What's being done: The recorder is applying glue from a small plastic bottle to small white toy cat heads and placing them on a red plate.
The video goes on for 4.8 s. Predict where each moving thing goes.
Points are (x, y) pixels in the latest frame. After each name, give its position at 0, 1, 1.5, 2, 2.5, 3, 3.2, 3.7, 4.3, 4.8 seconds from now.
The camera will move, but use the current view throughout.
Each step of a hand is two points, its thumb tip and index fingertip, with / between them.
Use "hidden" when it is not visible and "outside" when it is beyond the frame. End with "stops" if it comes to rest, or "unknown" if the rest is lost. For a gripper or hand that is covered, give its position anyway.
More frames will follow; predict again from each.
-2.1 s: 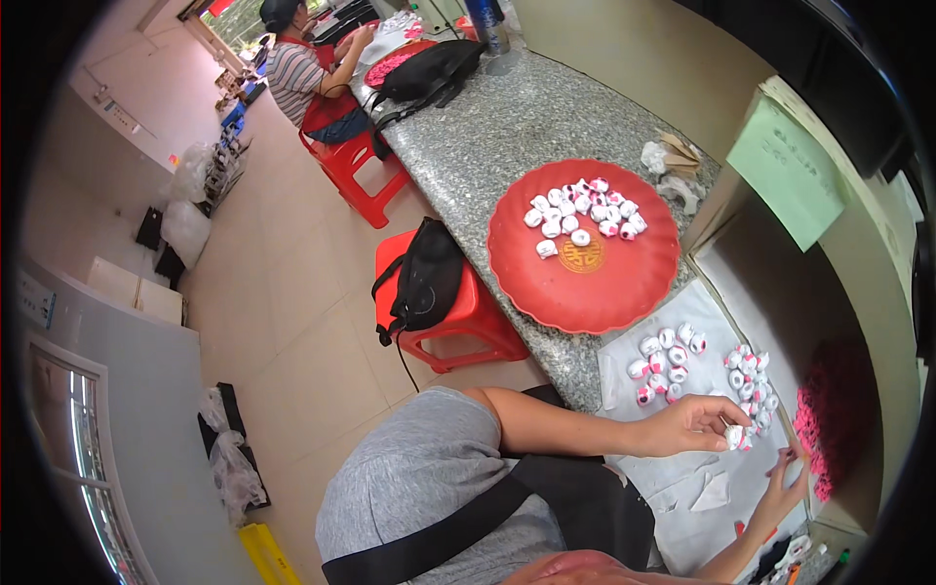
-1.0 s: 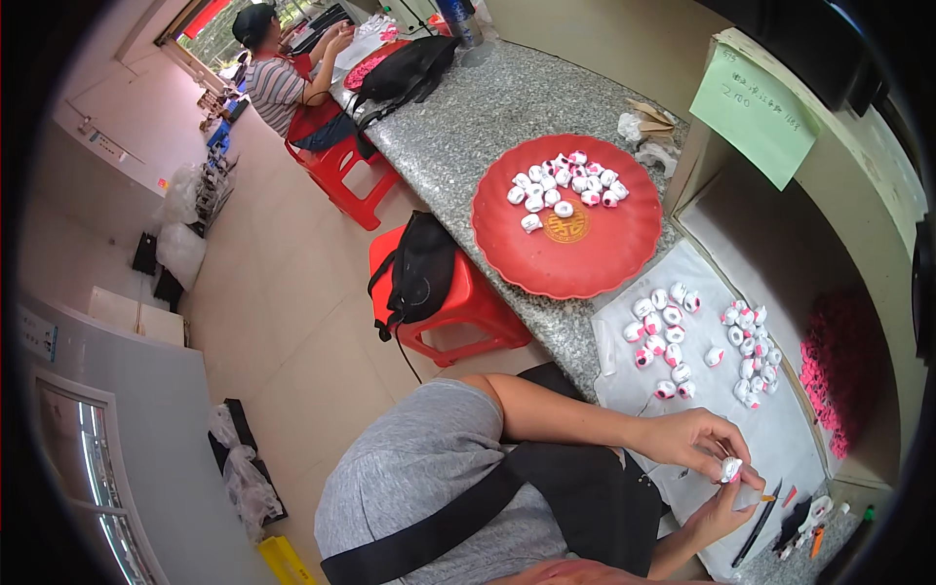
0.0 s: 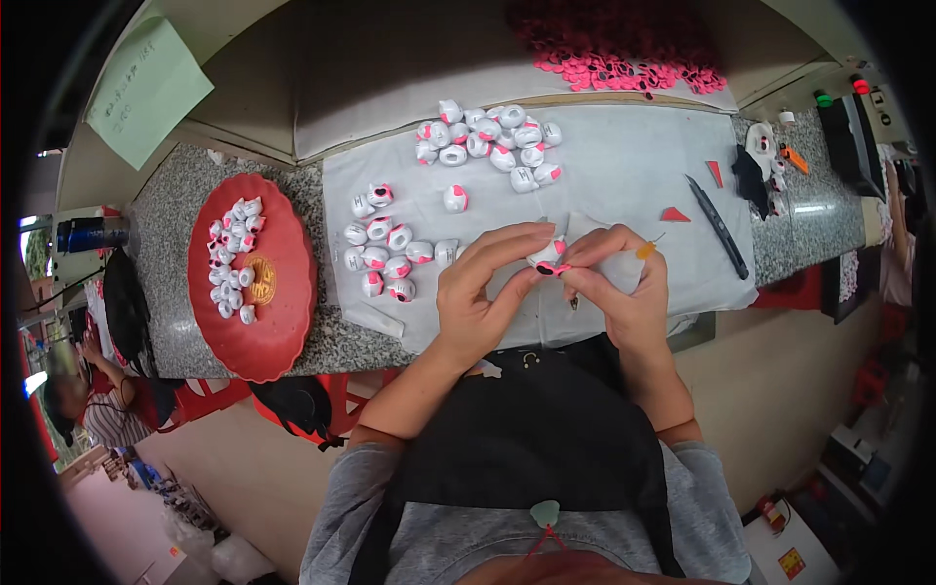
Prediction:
small plastic glue bottle with orange nozzle: (620, 269) (592, 270) (594, 267) (590, 261) (586, 260) (586, 280) (549, 264) (616, 264) (644, 247) (681, 242)
white toy cat head: (547, 254) (540, 271) (541, 262) (539, 261) (535, 258) (533, 290) (491, 257) (469, 241) (445, 224) (445, 224)
white toy cat head: (437, 135) (437, 135) (437, 135) (437, 135) (437, 135) (437, 135) (437, 135) (437, 135) (426, 146) (494, 236)
white toy cat head: (455, 197) (455, 197) (455, 197) (455, 197) (455, 197) (455, 197) (455, 197) (459, 204) (416, 216) (416, 216)
left hand: (537, 274)/(536, 238) (529, 287)/(530, 257) (528, 281)/(528, 245) (525, 280)/(526, 247) (523, 278)/(522, 245) (526, 310)/(522, 279) (482, 271)/(481, 239) (462, 210)/(458, 196) (426, 165)/(422, 129) (501, 253)/(500, 228)
right hand: (571, 275)/(582, 266) (545, 288)/(540, 251) (549, 278)/(539, 241) (549, 275)/(539, 241) (545, 274)/(537, 239) (541, 306)/(533, 271) (515, 282)/(504, 235) (582, 271)/(576, 235) (637, 265)/(648, 210) (674, 257)/(700, 228)

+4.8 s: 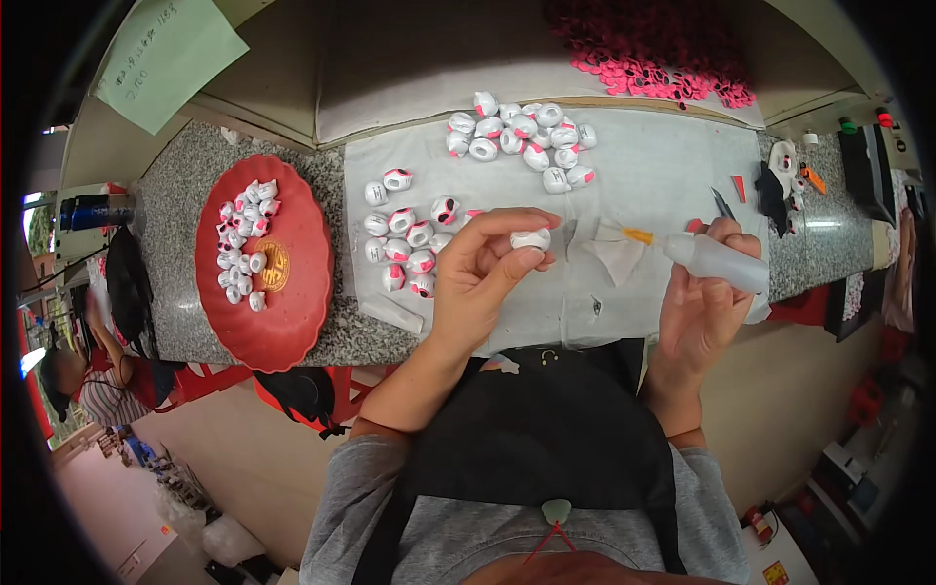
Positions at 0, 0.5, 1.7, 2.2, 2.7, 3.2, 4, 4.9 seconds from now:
small plastic glue bottle with orange nozzle: (714, 260) (635, 345) (633, 348) (630, 349) (620, 347) (688, 236) (612, 37) (659, 286)
white toy cat head: (531, 240) (532, 244) (539, 246) (539, 248) (536, 243) (499, 223) (501, 224) (572, 256)
left hand: (537, 258)/(536, 231) (532, 268)/(520, 213) (539, 272)/(528, 219) (541, 274)/(527, 222) (539, 271)/(530, 227) (504, 248)/(486, 199) (503, 249)/(491, 196) (564, 276)/(567, 241)
right hand: (708, 275)/(731, 247) (592, 365)/(658, 334) (586, 374)/(653, 344) (585, 371)/(647, 342) (581, 371)/(629, 340) (660, 238)/(696, 212) (594, 49)/(596, 35) (601, 290)/(612, 277)

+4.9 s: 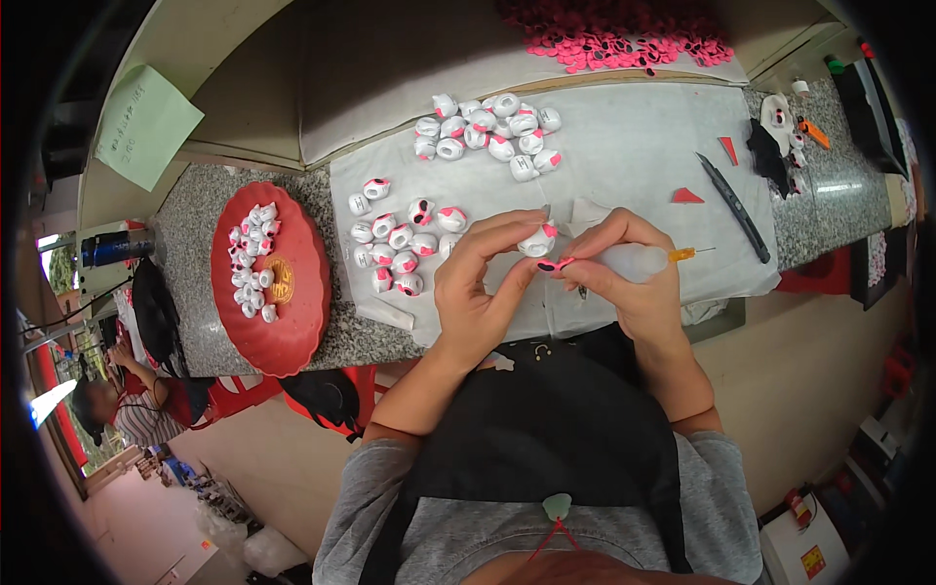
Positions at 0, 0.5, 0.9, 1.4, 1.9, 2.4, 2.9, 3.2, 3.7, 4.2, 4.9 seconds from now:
small plastic glue bottle with orange nozzle: (633, 262) (624, 255) (596, 265) (603, 260) (601, 256) (613, 252) (635, 232) (672, 231) (590, 315) (574, 327) (581, 323)
white toy cat head: (537, 240) (548, 248) (539, 250) (544, 260) (540, 249) (495, 247) (514, 259) stops
white toy cat head: (524, 168) (524, 168) (524, 168) (524, 168) (524, 168) (524, 168) (520, 164) (501, 222) (473, 229) hidden hidden
left hand: (535, 261)/(529, 225) (545, 269)/(538, 235) (534, 274)/(532, 239) (531, 276)/(536, 249) (533, 273)/(530, 238) (510, 262)/(518, 236) (511, 192)/(528, 173) (500, 243)/(489, 204) (479, 253)/(459, 206) unknown
right hand: (570, 271)/(582, 256) (566, 261)/(582, 248) (549, 280)/(553, 237) (549, 279)/(546, 243) (550, 271)/(542, 234) (572, 258)/(570, 212) (629, 250)/(636, 198) (657, 259)/(679, 213) (550, 339)/(607, 295) (535, 353)/(579, 312) (540, 346)/(589, 310)

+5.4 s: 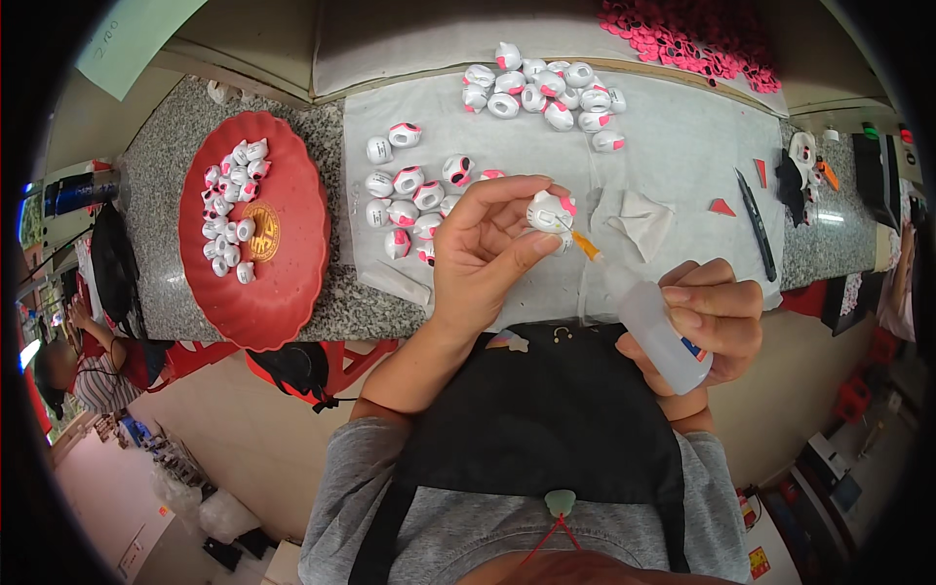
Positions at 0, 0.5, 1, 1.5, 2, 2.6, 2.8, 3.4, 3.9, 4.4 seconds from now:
small plastic glue bottle with orange nozzle: (659, 332) (654, 336) (678, 294) (642, 5) (719, 112) (670, 248) (658, 257) (655, 267) (653, 255) (644, 249)
white toy cat head: (550, 212) (552, 213) (536, 199) (536, 194) (536, 197) (595, 243) (589, 242) (604, 264) (601, 255) (595, 238)
tiny pink toy sunglasses: hidden hidden hidden hidden (639, 108) (591, 254) (581, 256) (600, 277) (599, 268) hidden
left hand: (555, 244)/(540, 180) (557, 243)/(547, 188) (543, 231)/(525, 175) (538, 221)/(521, 171) (540, 225)/(521, 173) (581, 268)/(580, 226) (586, 271)/(575, 218) (583, 284)/(591, 250) (584, 276)/(591, 237) (580, 252)/(588, 221)

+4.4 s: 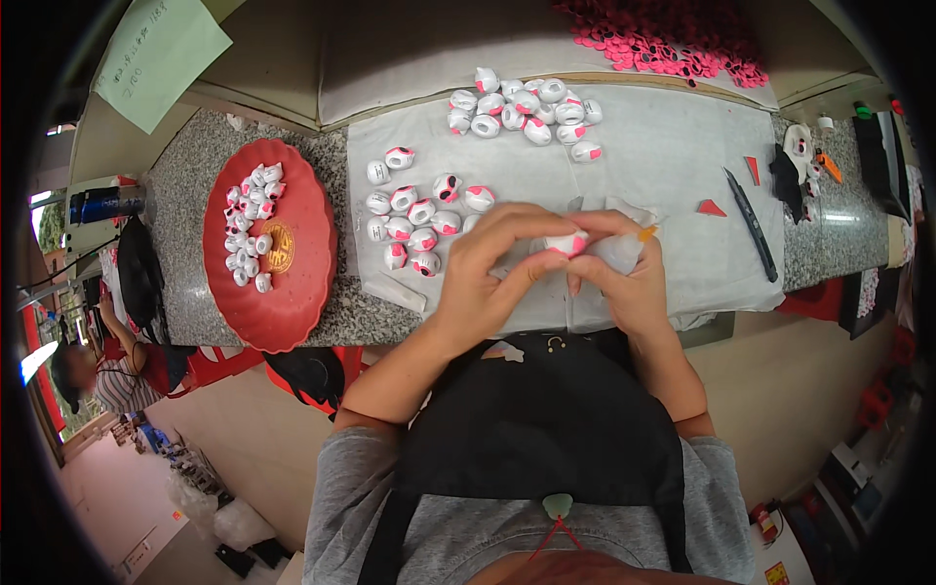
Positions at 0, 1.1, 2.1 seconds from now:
small plastic glue bottle with orange nozzle: (619, 252) (720, 236) (618, 324)
white toy cat head: (566, 243) (541, 247) hidden
white toy cat head: (586, 152) (522, 202) (520, 221)
crumpled white tissue: (633, 214) (671, 207) (633, 208)
left hand: (555, 258)/(560, 227) (529, 224)/(528, 185) (525, 246)/(512, 190)
right hand: (576, 269)/(572, 220) (715, 247)/(740, 212) (567, 360)/(638, 315)

